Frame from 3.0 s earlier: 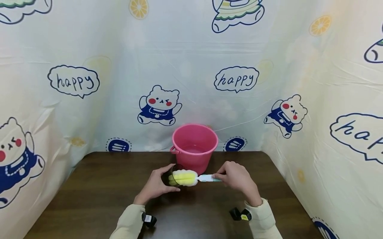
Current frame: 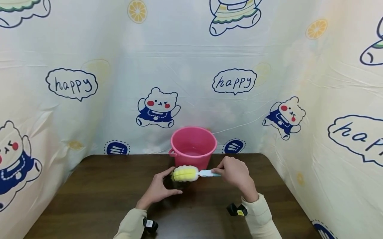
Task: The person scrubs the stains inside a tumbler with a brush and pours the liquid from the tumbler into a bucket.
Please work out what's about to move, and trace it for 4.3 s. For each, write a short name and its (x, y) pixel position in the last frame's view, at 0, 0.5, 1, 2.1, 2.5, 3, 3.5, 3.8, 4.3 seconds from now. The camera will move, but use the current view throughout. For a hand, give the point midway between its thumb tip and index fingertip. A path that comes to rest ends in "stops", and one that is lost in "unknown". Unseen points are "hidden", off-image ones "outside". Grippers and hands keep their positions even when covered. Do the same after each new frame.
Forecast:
yellow and white sponge brush: (197, 173) (198, 176) (198, 178) (195, 181) (196, 181) (194, 179) (192, 177) (194, 179) (191, 180)
right hand: (209, 178) (209, 180) (210, 182) (208, 182) (208, 182) (206, 180) (206, 180) (206, 182) (202, 182)

